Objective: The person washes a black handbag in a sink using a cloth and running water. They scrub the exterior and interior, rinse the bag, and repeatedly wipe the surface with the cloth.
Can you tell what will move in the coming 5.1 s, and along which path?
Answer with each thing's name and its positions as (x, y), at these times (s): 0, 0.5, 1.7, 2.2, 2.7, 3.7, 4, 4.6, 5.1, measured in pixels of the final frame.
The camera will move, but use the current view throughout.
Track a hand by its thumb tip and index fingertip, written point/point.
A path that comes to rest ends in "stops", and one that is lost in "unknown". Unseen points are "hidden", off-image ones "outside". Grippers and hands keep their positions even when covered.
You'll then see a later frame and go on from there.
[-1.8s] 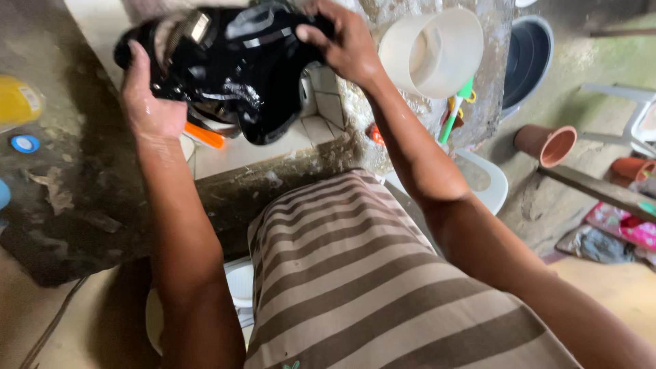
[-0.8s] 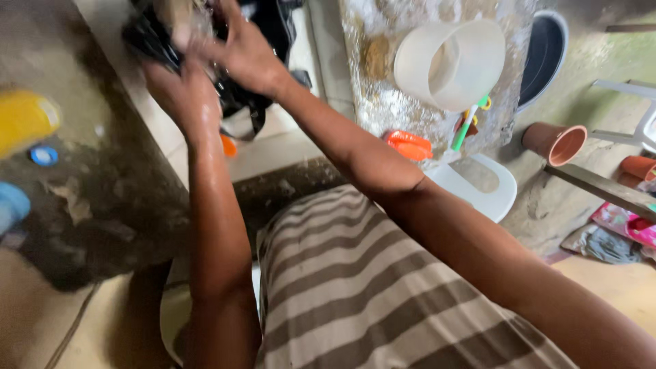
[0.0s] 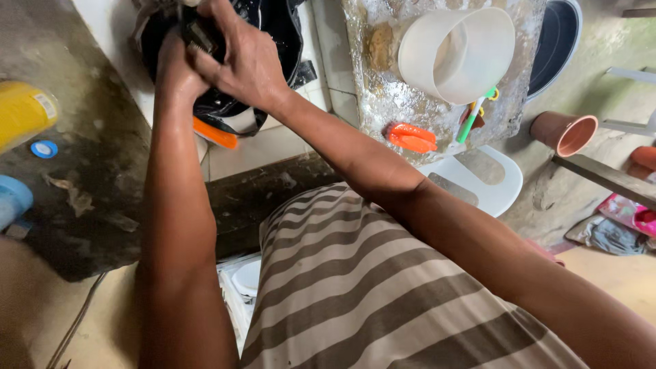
black handbag with beige lining: (234, 56) (227, 48) (236, 53) (244, 43) (276, 64) (217, 93) (216, 99) (225, 84) (236, 92)
left hand: (212, 23)/(206, 14) (203, 9)/(199, 4) (216, 34)/(180, 2) (195, 0)/outside (119, 33)/(90, 4) (203, 152)/(196, 183) (270, 78)/(246, 73) (162, 51)/(166, 39) (178, 26)/(194, 39)
right hand: (197, 50)/(206, 11) (214, 68)/(226, 22) (225, 36)/outside (277, 20)/outside (336, 45)/(327, 31) (307, 88)/(318, 73) (304, 67)/(302, 58) unknown

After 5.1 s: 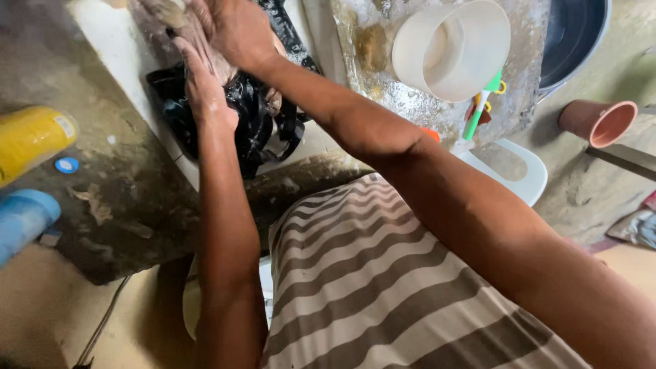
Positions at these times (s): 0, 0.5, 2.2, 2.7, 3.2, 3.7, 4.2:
black handbag with beige lining: (236, 97) (225, 95) (235, 90) (231, 90) (234, 96) (239, 87) (211, 67)
left hand: (175, 37)/(194, 48) (175, 42)/(160, 9) (141, 17)/(102, 5) (170, 36)/(164, 17) (133, 25)/(130, 3) (205, 42)/(176, 32) (157, 56)/(128, 36)
right hand: (188, 24)/(198, 19) (229, 9)/(235, 5) (248, 15)/(251, 30) (240, 8)/(245, 22) (178, 32)/(197, 36) (205, 26)/outside (192, 24)/outside

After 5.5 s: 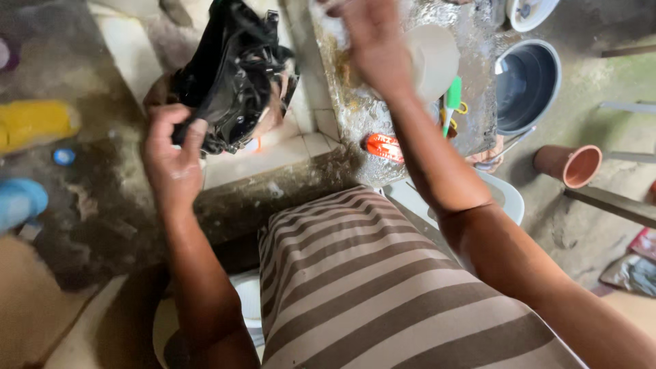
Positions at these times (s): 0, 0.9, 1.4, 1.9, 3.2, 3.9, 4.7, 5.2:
black handbag with beige lining: (234, 82) (233, 86) (223, 90) (204, 65) (239, 60) (260, 66) (265, 95) (239, 100)
left hand: (201, 123)/(188, 119) (192, 33)/(192, 48) (226, 103)/(197, 94) (145, 104)/(129, 99) (188, 54)/(204, 51) (195, 37)/(186, 39) (208, 110)/(254, 84) (209, 67)/(220, 62)
right hand: (351, 25)/(342, 15) (230, 33)/(235, 27) (232, 49)/(247, 24) (265, 22)/(283, 21) (172, 60)/(182, 50) (215, 46)/(228, 36) (296, 124)/(297, 93) (262, 51)/(271, 42)

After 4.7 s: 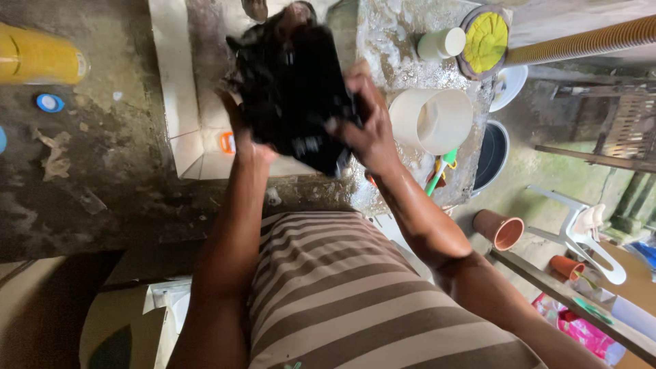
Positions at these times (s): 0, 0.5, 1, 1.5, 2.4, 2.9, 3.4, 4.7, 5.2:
black handbag with beige lining: (295, 92) (255, 89) (254, 87) (253, 59) (269, 67) (261, 81) (263, 86) (262, 86) (251, 90)
left hand: (220, 91)/(276, 76) (235, 47)/(244, 44) (212, 46)/(210, 45) (219, 42)/(217, 36) (226, 55)/(227, 42) (191, 50)/(175, 37) (182, 74)/(187, 77) (238, 112)/(217, 61) (285, 112)/(260, 91)
right hand: (332, 130)/(341, 100) (295, 46)/(298, 38) (219, 66)/(239, 53) (259, 33)/(292, 6) (300, 19)/(299, 22) (293, 34)/(283, 44) (305, 44)/(307, 44) unknown

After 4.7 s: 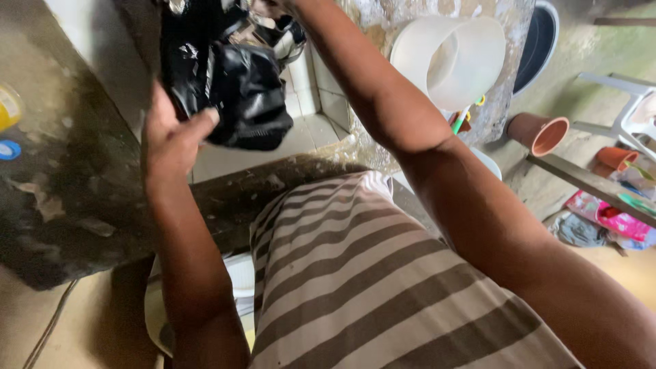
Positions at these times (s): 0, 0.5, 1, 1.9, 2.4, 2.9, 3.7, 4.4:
black handbag with beige lining: (231, 72) (225, 64) (217, 70) (198, 53) (220, 48) (225, 58) (204, 53) (207, 51)
small white and blue container: hidden outside outside outside outside outside outside (121, 101)
left hand: (212, 113)/(167, 54) (267, 92)/(233, 71) (250, 95)/(242, 84) (145, 3)/outside (201, 6)/outside outside (12, 237)/outside (123, 105)/(94, 81)

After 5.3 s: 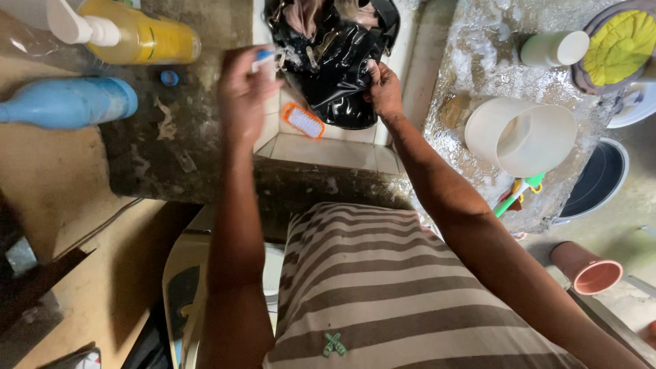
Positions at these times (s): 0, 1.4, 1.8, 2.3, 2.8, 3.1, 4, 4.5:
black handbag with beige lining: (333, 59) (336, 65) (334, 66) (334, 69) (333, 73) (329, 71) (342, 65) (349, 59)
small white and blue container: (263, 64) (135, 186) (156, 169) (148, 175) (194, 146) (222, 129) (354, 18) (321, 34)
crumpled beige scrap: (165, 121) (165, 121) (167, 122) (181, 115) stops
left hand: (265, 66)/(268, 52) (135, 140)/(125, 140) (176, 128)/(173, 128) (163, 141)/(152, 137) (196, 160)/(184, 157) (215, 130)/(209, 117) (349, 20)/(349, 8) (320, 39)/(311, 33)

